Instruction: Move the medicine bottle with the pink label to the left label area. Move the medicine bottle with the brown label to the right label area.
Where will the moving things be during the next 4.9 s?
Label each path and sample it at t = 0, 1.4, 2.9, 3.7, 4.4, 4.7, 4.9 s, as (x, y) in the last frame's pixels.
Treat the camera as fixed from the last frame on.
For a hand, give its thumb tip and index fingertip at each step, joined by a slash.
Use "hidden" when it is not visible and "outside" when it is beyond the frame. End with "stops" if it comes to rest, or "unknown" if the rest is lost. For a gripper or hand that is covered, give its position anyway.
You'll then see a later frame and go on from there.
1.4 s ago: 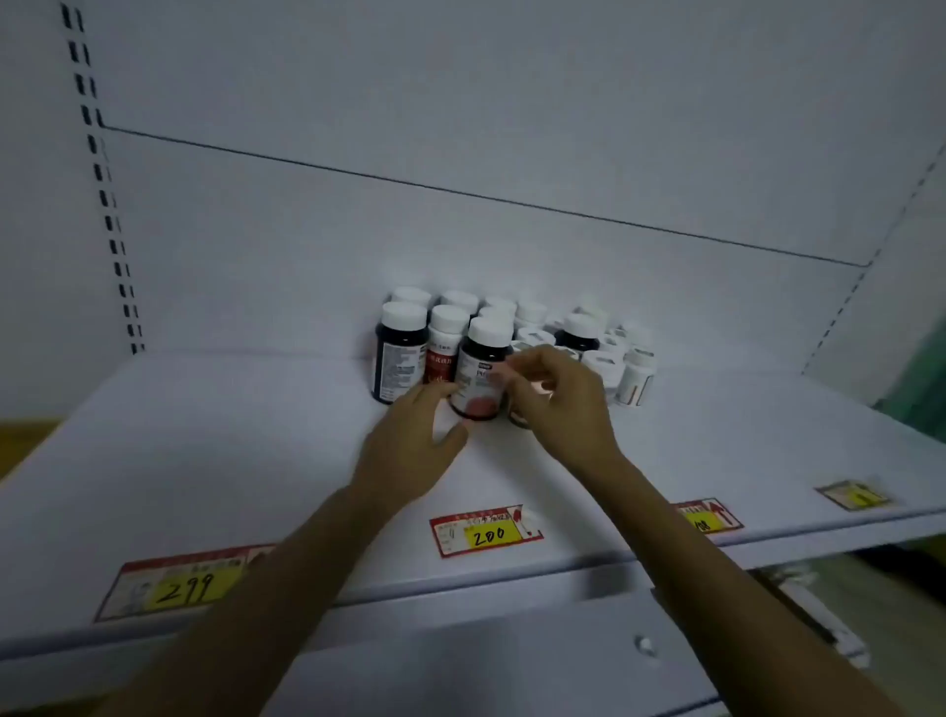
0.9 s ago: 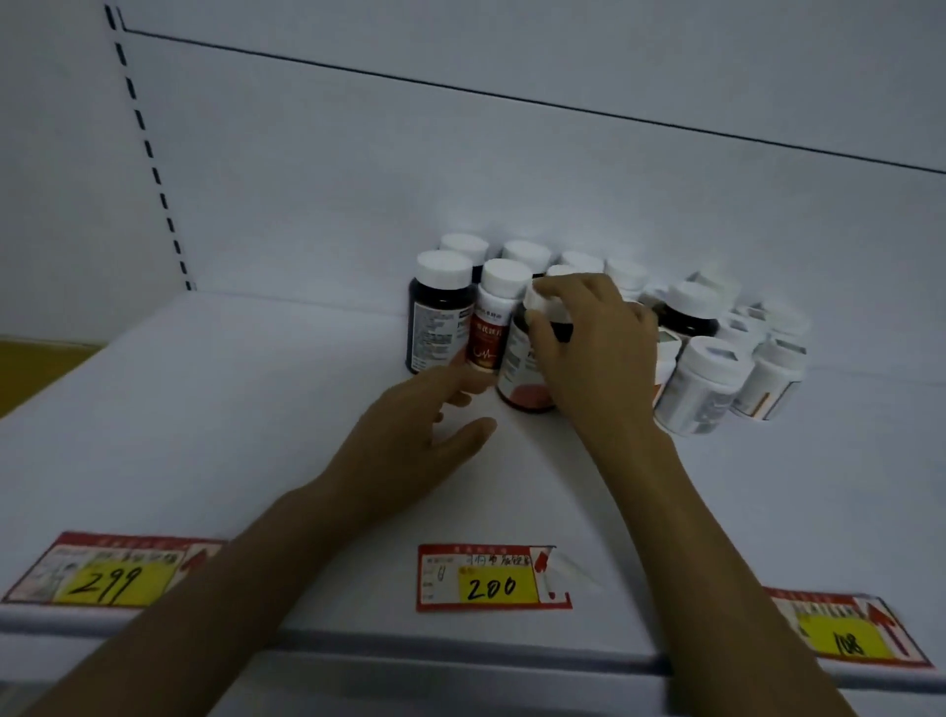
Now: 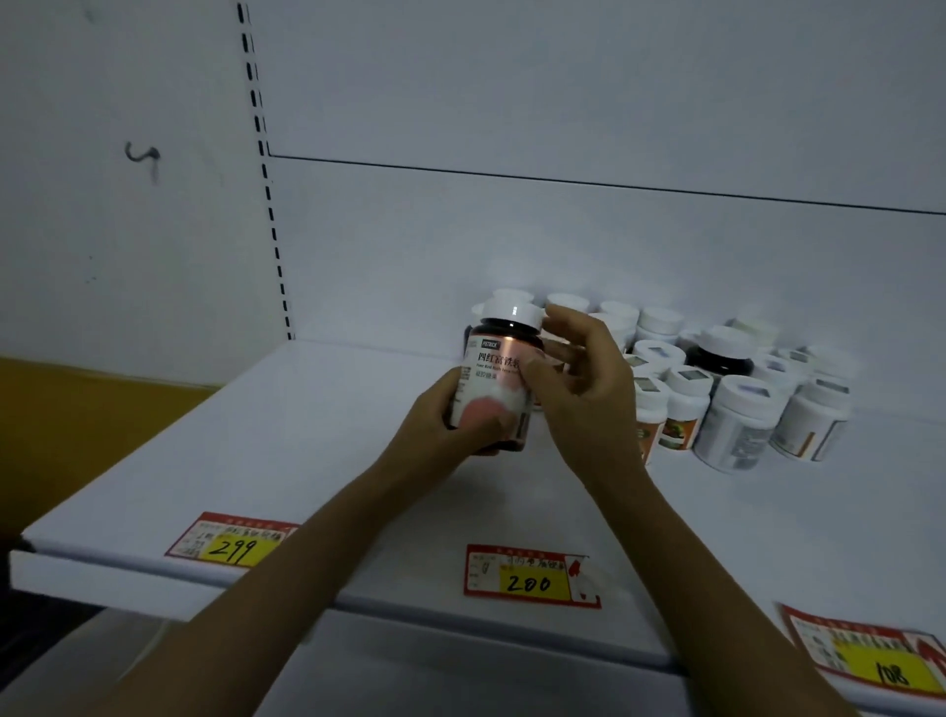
dark bottle with pink label: (497, 375) (252, 431) (252, 443) stops
small white bottle with brown label: (646, 420) (646, 420) (630, 413) (553, 451) (553, 458) (574, 457) (627, 455)
left hand: (518, 421)/(507, 372) (247, 495)/(253, 402) (664, 453)/(620, 413) (580, 508)/(541, 433) (575, 509)/(539, 436) (593, 519)/(551, 431) (639, 526)/(604, 429)
right hand: (525, 350)/(548, 309) (224, 484)/(277, 407) (672, 393)/(677, 375) (568, 455)/(552, 431) (541, 482)/(551, 432) (555, 487)/(574, 423) (602, 493)/(643, 424)

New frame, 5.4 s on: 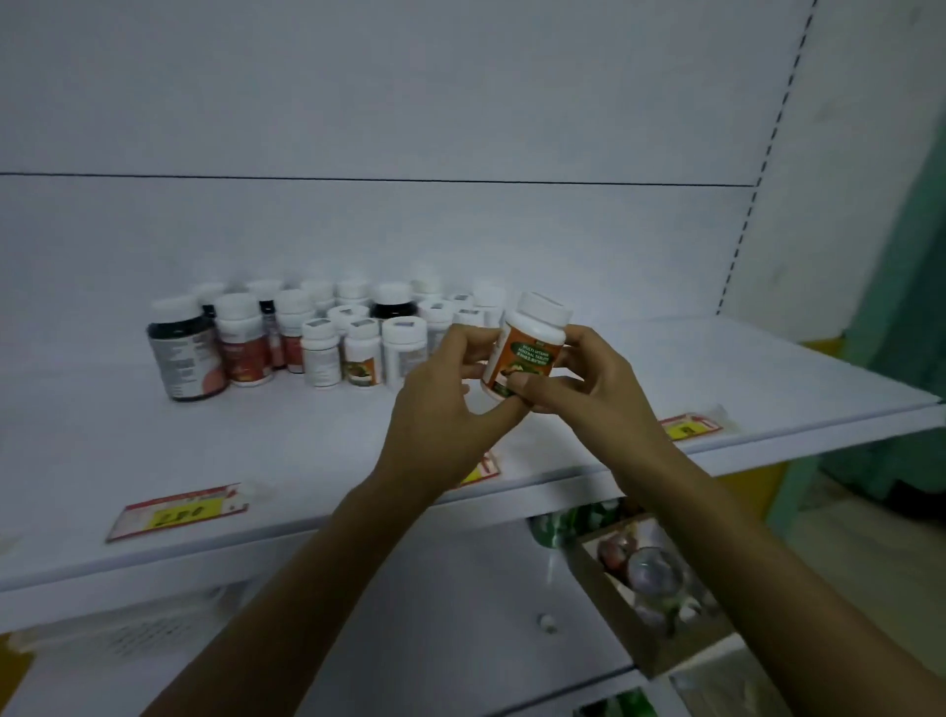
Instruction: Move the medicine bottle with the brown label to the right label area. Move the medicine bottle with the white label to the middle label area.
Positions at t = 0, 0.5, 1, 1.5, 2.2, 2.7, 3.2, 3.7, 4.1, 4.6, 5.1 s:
small white bottle with brown label: (525, 349) (699, 368) (650, 383) stops
wide white bottle with white label: (405, 350) (405, 350) (405, 350) (405, 350) (402, 349) (412, 329) (405, 332) (420, 330) (422, 372) (412, 411) (415, 407)
left hand: (542, 388)/(511, 333) (711, 401)/(675, 370) (662, 405)/(621, 380) (638, 383)/(604, 344) (388, 375)/(372, 352) (383, 364)/(352, 320) (397, 370)/(360, 323) (406, 371)/(378, 310) (436, 416)/(403, 352) (433, 447)/(389, 405) (433, 453)/(397, 413)
right hand: (512, 369)/(534, 321) (692, 387)/(685, 349) (645, 403)/(634, 367) (671, 343)/(681, 290) (391, 346)/(413, 309) (398, 340)/(402, 331) (390, 349)/(414, 322) (421, 344)/(422, 326) (421, 390)/(427, 351) (416, 447)/(418, 385) (420, 436)/(424, 383)

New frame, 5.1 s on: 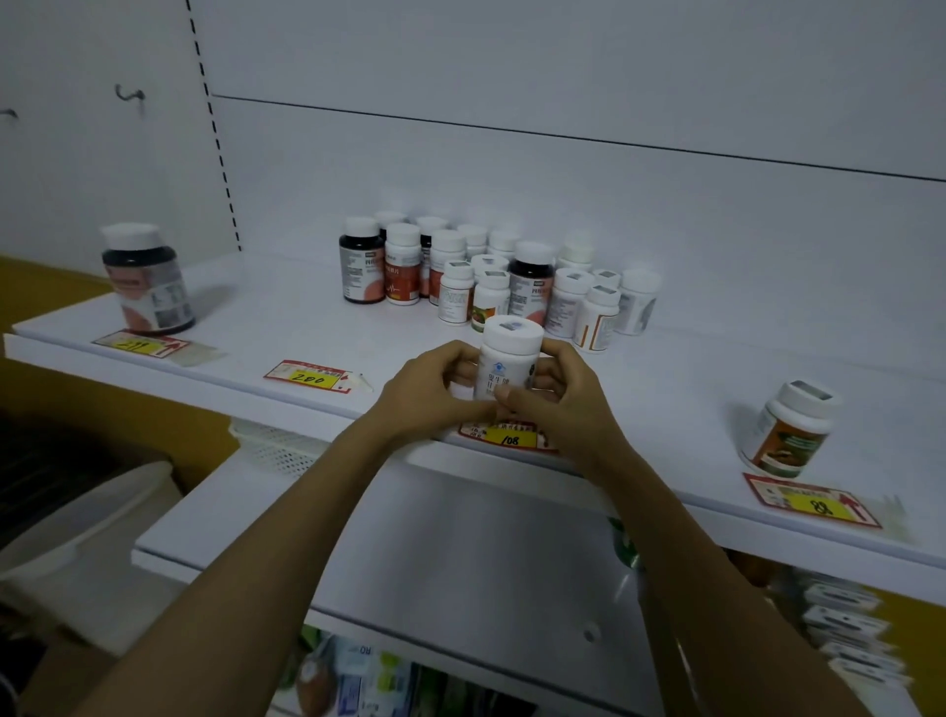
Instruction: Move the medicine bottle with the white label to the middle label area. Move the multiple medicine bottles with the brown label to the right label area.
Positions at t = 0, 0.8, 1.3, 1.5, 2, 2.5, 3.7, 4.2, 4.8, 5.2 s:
small white bottle with brown label: (455, 293) (455, 293) (455, 293) (455, 293) (455, 293) (452, 294) (531, 147) (886, 248) (862, 431) (860, 437)
left hand: (505, 409)/(489, 362) (500, 407)/(484, 362) (501, 408)/(486, 360) (502, 405)/(489, 354) (439, 318)/(442, 294) (423, 303)/(426, 279) (536, 167)/(530, 122) (793, 343)/(741, 294) (811, 466)/(780, 416) (809, 470)/(780, 417)
right hand: (497, 388)/(522, 342) (491, 392)/(518, 347) (494, 393)/(520, 346) (491, 389)/(522, 341) (444, 254)/(461, 238) (439, 283)/(454, 261) (511, 147)/(546, 94) (873, 219)/(895, 199) (841, 441)/(844, 406) (822, 459)/(840, 414)

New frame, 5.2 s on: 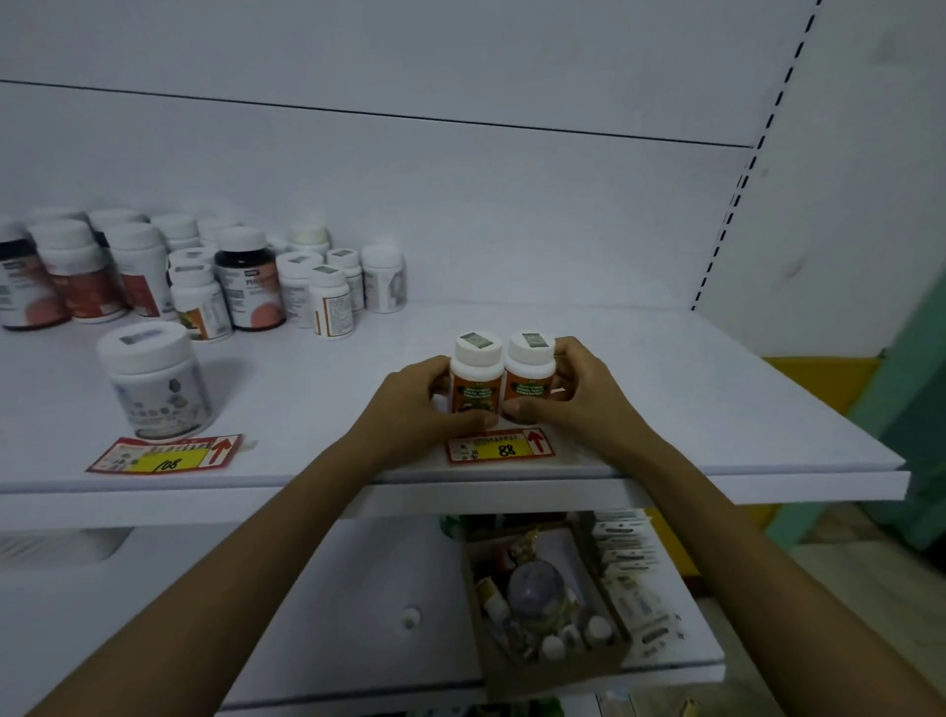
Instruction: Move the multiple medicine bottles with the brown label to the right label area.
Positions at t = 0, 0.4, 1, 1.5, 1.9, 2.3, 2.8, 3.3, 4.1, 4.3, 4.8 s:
small white bottle with brown label: (200, 302) (200, 302) (195, 303) (192, 303) (180, 310) (130, 276) (158, 204) (378, 248) (457, 351) stops
left hand: (495, 416)/(481, 370) (472, 359)/(447, 303) (154, 197)/(171, 164) (138, 319)/(148, 296) (134, 320)/(119, 275) (107, 298)/(99, 257) (124, 213)/(130, 190) (379, 259)/(356, 231) (415, 326)/(440, 345) (421, 336)/(438, 348) (417, 331)/(420, 329)
right hand: (508, 403)/(526, 356) (533, 340)/(552, 297) (206, 199)/(233, 171) (157, 270)/(195, 254) (157, 282)/(198, 269) (102, 236)/(113, 236) (122, 147)/(165, 168) (360, 195)/(373, 205) (447, 315)/(449, 318) (434, 309)/(438, 307) (394, 288)/(402, 285)

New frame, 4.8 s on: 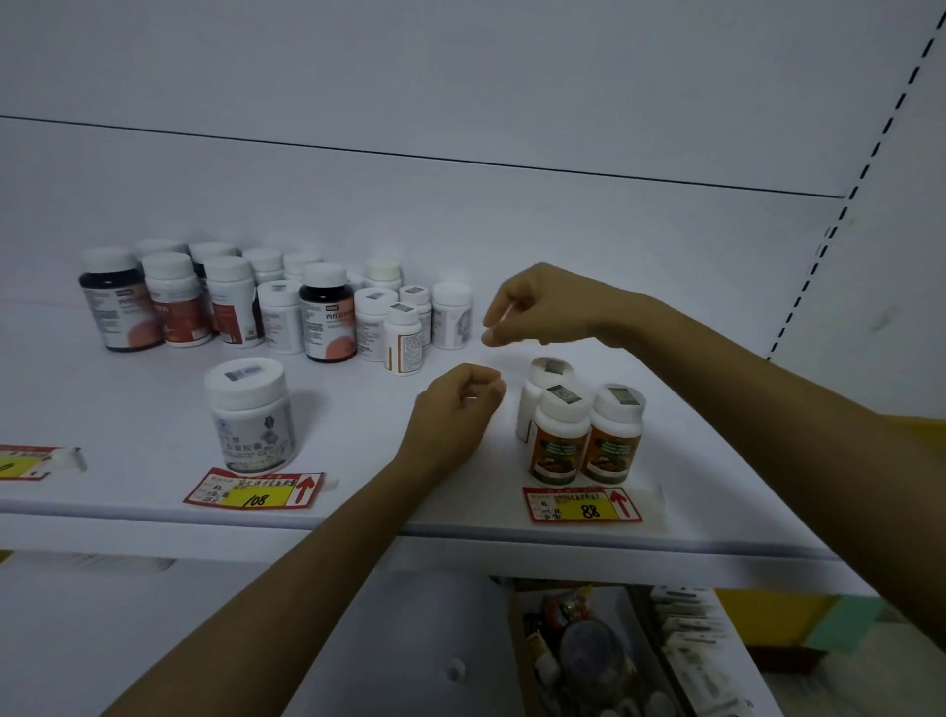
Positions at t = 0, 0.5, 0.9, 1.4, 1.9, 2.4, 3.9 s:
small white bottle with brown label: (402, 339) (403, 338) (401, 343) (446, 321) (544, 277) (594, 378) hidden
left hand: (498, 379)/(499, 375) (395, 373)/(396, 356) (398, 375)/(366, 341) (464, 343)/(433, 312) (529, 328)/(475, 275) (529, 379)/(530, 365) (211, 296)/(287, 228)
right hand: (481, 336)/(486, 332) (369, 303)/(403, 289) (392, 310)/(402, 298) (482, 290)/(466, 268) (560, 246)/(566, 226) (588, 369)/(583, 352) (371, 223)/(415, 203)

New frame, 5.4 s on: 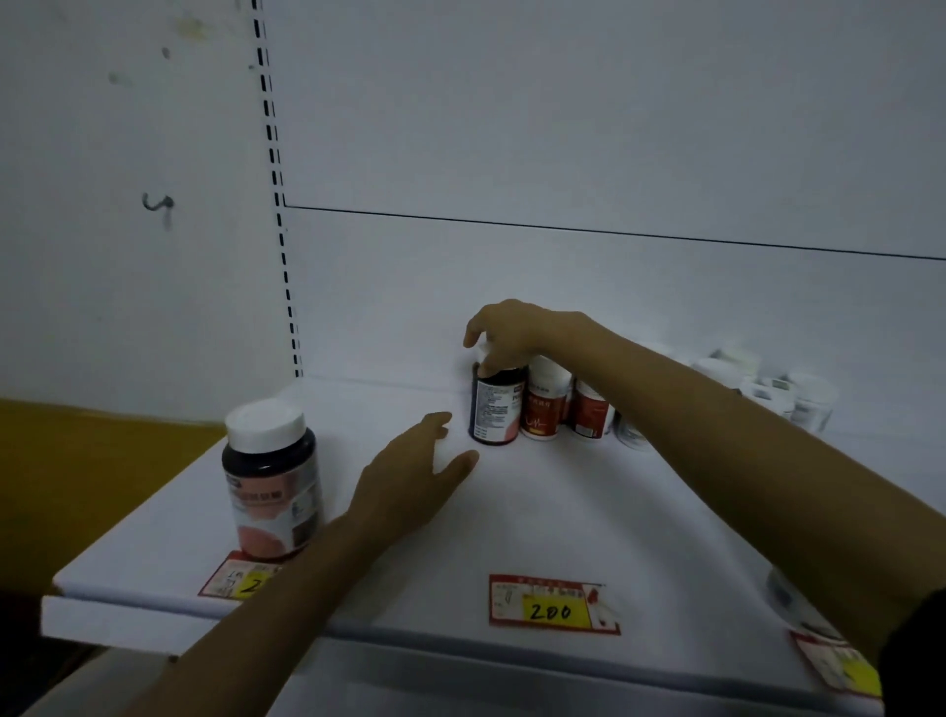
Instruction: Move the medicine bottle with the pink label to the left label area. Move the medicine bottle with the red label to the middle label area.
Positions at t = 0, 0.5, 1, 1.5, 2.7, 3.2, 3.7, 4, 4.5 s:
dark bottle with pink label: (498, 395) (460, 387) (395, 467) (376, 512) (359, 481) (351, 483) (350, 496) stops
left hand: (475, 450)/(448, 407) (478, 463)/(440, 399) (410, 586)/(374, 490) (330, 632)/(346, 555) (281, 530)/(255, 442) (284, 531)/(251, 436) (346, 455)/(313, 324) (540, 488)/(511, 373) (563, 474)/(526, 417)
right hand: (476, 370)/(466, 338) (446, 358)/(449, 322) (336, 394)/(448, 331) (316, 583)/(392, 501) (317, 537)/(370, 459) (311, 535)/(374, 452) (411, 436)/(437, 377) (539, 377)/(532, 355) (539, 369)/(535, 337)

